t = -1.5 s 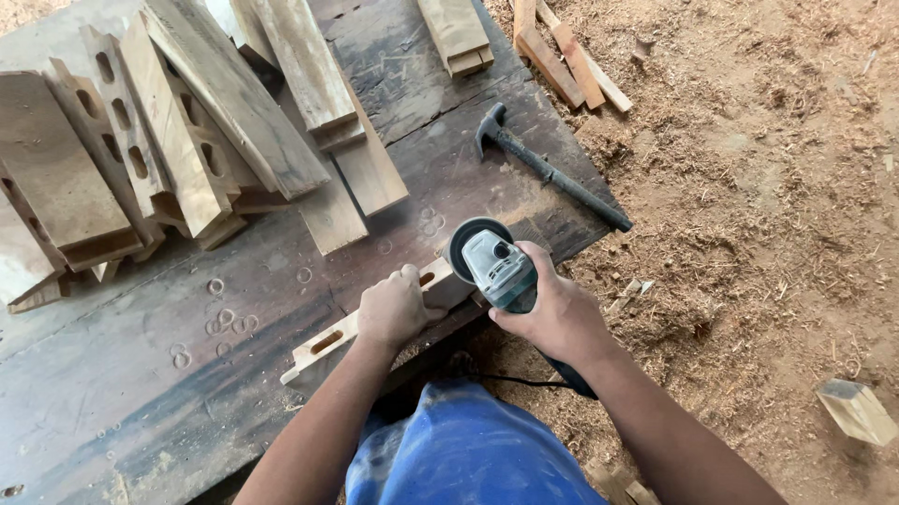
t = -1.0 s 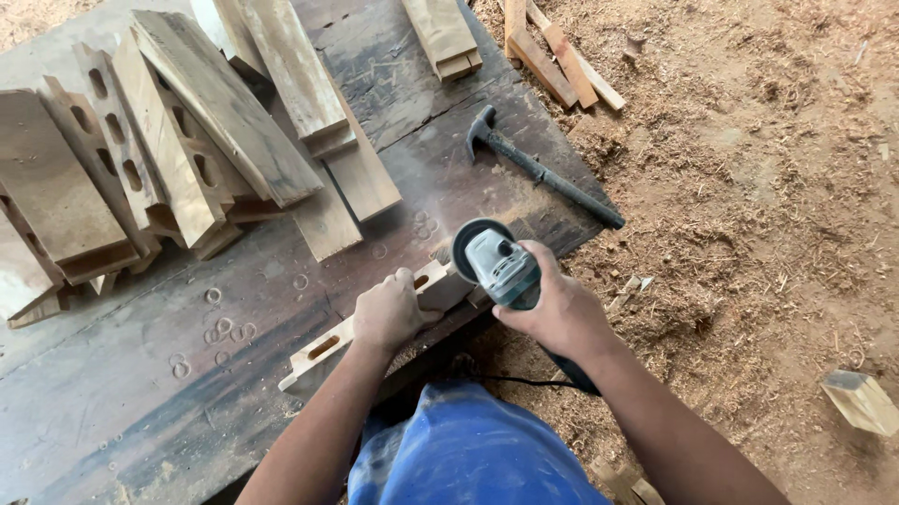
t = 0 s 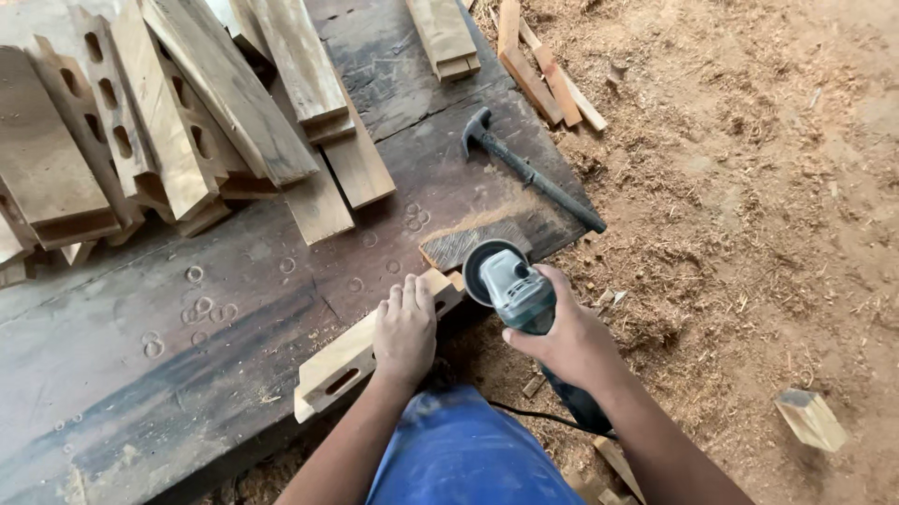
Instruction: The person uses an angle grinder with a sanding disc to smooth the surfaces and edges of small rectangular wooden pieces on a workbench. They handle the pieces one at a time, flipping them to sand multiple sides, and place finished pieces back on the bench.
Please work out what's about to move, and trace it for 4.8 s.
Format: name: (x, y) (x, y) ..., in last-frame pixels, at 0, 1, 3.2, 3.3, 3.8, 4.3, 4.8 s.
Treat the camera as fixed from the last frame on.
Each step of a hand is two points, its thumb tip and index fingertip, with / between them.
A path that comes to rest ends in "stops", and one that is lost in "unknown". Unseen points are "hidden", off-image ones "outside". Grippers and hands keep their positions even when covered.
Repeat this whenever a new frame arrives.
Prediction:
angle grinder with sanding disc: (521, 299) (509, 289) hidden (593, 304) (570, 326) (597, 358) (486, 328)
wide wooden piece with tenon ends: (42, 144) (42, 144) (109, 170) (115, 170) (220, 399) (383, 342) (351, 357)
left hand: (423, 310)/(417, 276) (428, 312)/(423, 282) (150, 210)/(117, 226) (158, 213)/(151, 226) (214, 465)/(188, 431) (325, 390)/(355, 343) (273, 369)/(249, 329)
right hand: (508, 336)/(544, 264) (499, 329)/(530, 252) unknown

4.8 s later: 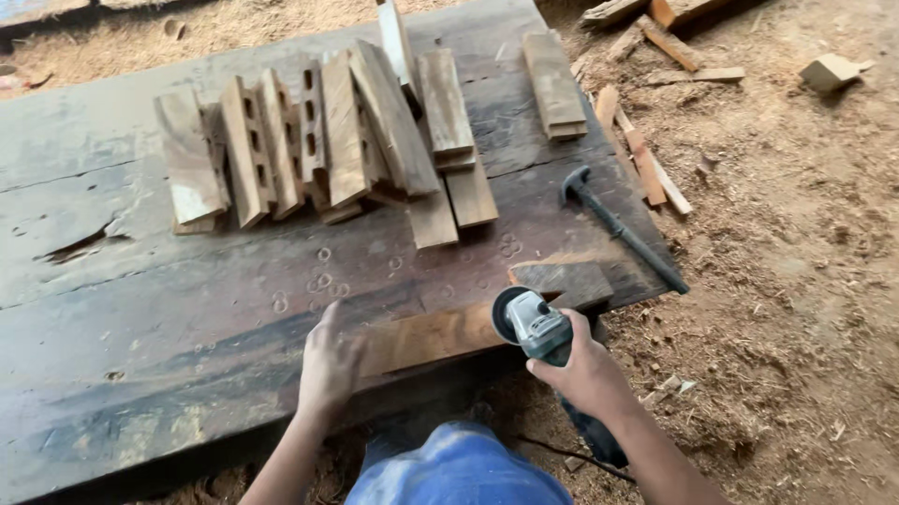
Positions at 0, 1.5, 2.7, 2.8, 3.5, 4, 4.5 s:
angle grinder with sanding disc: (544, 334) (455, 348) (402, 345) (397, 347) (546, 326) (448, 349) (534, 330)
wide wooden piece with tenon ends: (428, 338) (417, 326) (409, 331) (415, 328) (430, 329) (441, 324) (437, 331)
left hand: (362, 341)/(345, 307) (327, 338)/(382, 344) (326, 339)/(385, 344) (328, 339)/(385, 346) (361, 354)/(389, 355) (345, 346)/(385, 355) (348, 349)/(383, 357)
right hand: (532, 365)/(565, 311) (444, 382)/(475, 323) (389, 379)/(420, 323) (388, 382)/(416, 323) (517, 354)/(569, 312) (437, 385)/(467, 324) (516, 358)/(560, 312)

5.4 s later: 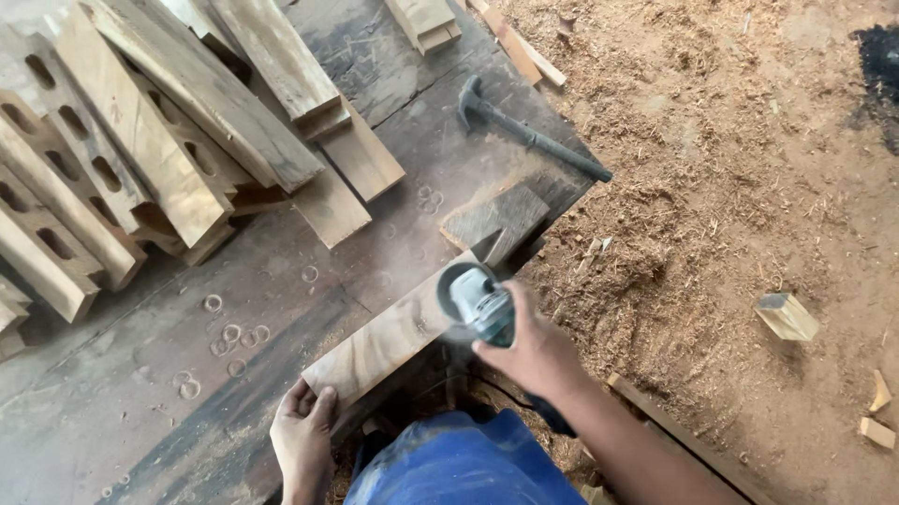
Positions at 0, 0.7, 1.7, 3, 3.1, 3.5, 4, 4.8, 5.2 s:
angle grinder with sanding disc: (485, 307) (482, 303) (361, 415) (443, 343) (460, 332) (434, 341) (431, 357) (381, 396) (444, 358)
left hand: (327, 388)/(313, 375) (324, 390)/(308, 375) (252, 372)/(320, 357) (252, 377)/(313, 361) (250, 379)/(311, 362) (264, 381)/(313, 363) (251, 387)/(308, 368) (252, 388)/(306, 369) (328, 401)/(302, 372)
right hand: (475, 343)/(506, 279) (469, 342)/(500, 279) (366, 461)/(375, 373) (442, 389)/(463, 316) (456, 375)/(479, 304) (433, 389)/(457, 317) (436, 401)/(452, 324) (397, 435)/(403, 351) (447, 403)/(461, 324)

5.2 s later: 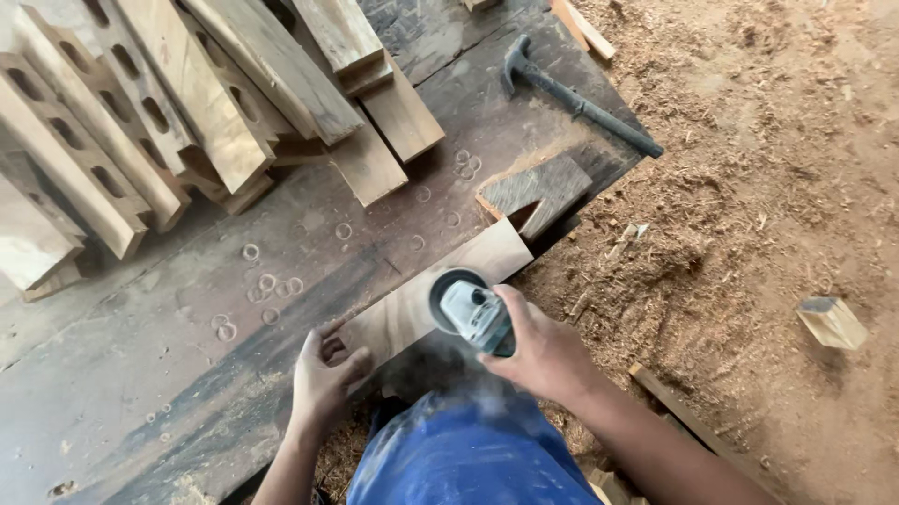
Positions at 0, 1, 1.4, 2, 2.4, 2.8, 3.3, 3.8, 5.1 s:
angle grinder with sanding disc: (480, 317) (396, 332) (488, 289) (439, 319) (535, 280) (528, 286) (478, 303) (434, 332) (499, 270)
wide wooden piece with tenon ends: (433, 296) (435, 289) (434, 295) (429, 301) (412, 317) (409, 315) (430, 299) (431, 294) (424, 295)
left hand: (364, 350)/(341, 321) (279, 328)/(341, 317) (291, 328)/(343, 318) (304, 330)/(339, 324) (347, 347)/(329, 339) (342, 347)/(323, 342) (353, 328)/(345, 326) (282, 323)/(342, 317) (283, 336)/(340, 323)
right hand: (480, 362)/(500, 286) (409, 373)/(420, 296) (489, 330)/(506, 259) (448, 362)/(470, 290) (518, 322)/(556, 260) (510, 329)/(552, 264) (475, 348)/(506, 276) (438, 377)/(455, 298) (494, 314)/(526, 247)

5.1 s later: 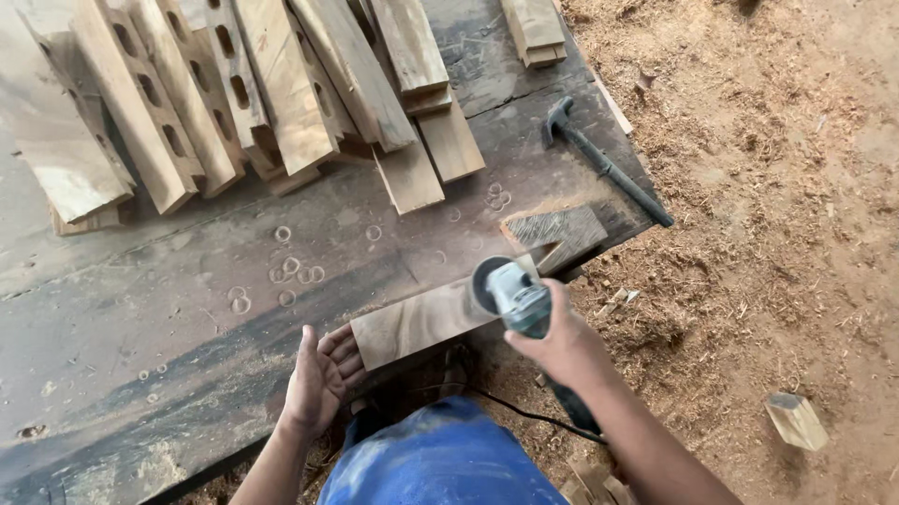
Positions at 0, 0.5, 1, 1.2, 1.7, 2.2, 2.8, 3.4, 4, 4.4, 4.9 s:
angle grinder with sanding disc: (521, 300) (633, 330) (504, 289) (474, 296) (345, 358) (450, 307) (522, 286) (487, 297) (347, 357) (367, 339) (415, 327)
wide wooden piece with tenon ends: (444, 311) (392, 318) (418, 305) (413, 303) (423, 299) (419, 300) (421, 295) (417, 302) (425, 292) stops
left hand: (308, 325)/(358, 324) (324, 358)/(300, 343) (354, 360)/(328, 315) (351, 351)/(338, 320) (340, 349)/(340, 312) (352, 345)/(342, 316) (358, 341)/(346, 311) (355, 345)/(345, 318) (360, 356)/(346, 310) (340, 343)/(345, 311) (347, 345)/(344, 316)
right hand: (511, 339)/(548, 284) (611, 342)/(648, 308) (487, 327)/(523, 250) (460, 336)/(495, 258) (342, 406)/(364, 312) (439, 353)/(479, 276) (503, 323)/(553, 257) (471, 336)/(519, 270) (350, 409)/(377, 314) (366, 389)/(399, 304) (407, 375)/(442, 292)

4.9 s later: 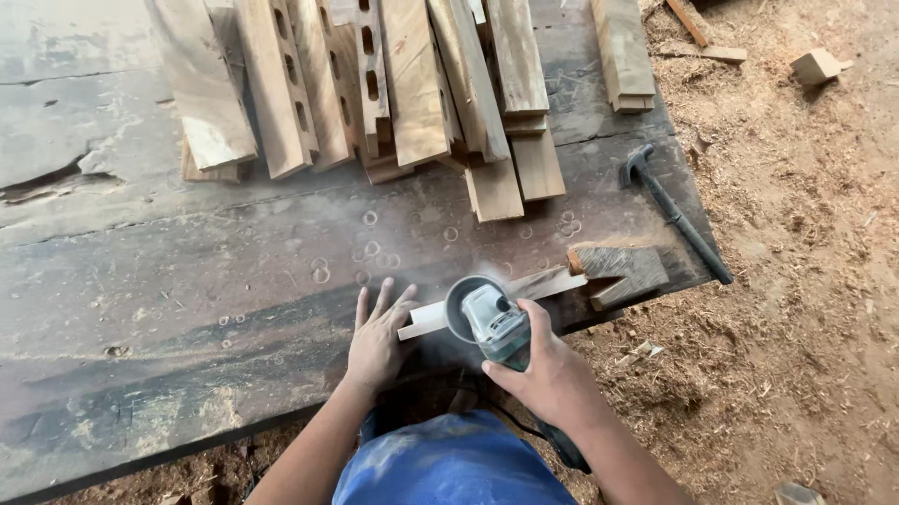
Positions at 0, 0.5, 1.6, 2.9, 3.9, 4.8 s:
angle grinder with sanding disc: (497, 324) (571, 306) (481, 312) (540, 343) (638, 291) (454, 359)
wide wooden piece with tenon ends: (492, 303) (485, 306) (487, 300) (475, 309) (468, 320) (472, 331)
left hand: (413, 332)/(415, 305) (417, 333)/(415, 306) (407, 327)/(410, 304) (430, 351)/(421, 325) (415, 358)/(403, 326) (381, 353)/(392, 319)
right hand: (486, 366)/(525, 298) (555, 338)/(600, 288) (469, 350)/(511, 289) (526, 388)/(565, 315) (615, 314)/(659, 270) (461, 408)/(472, 316)

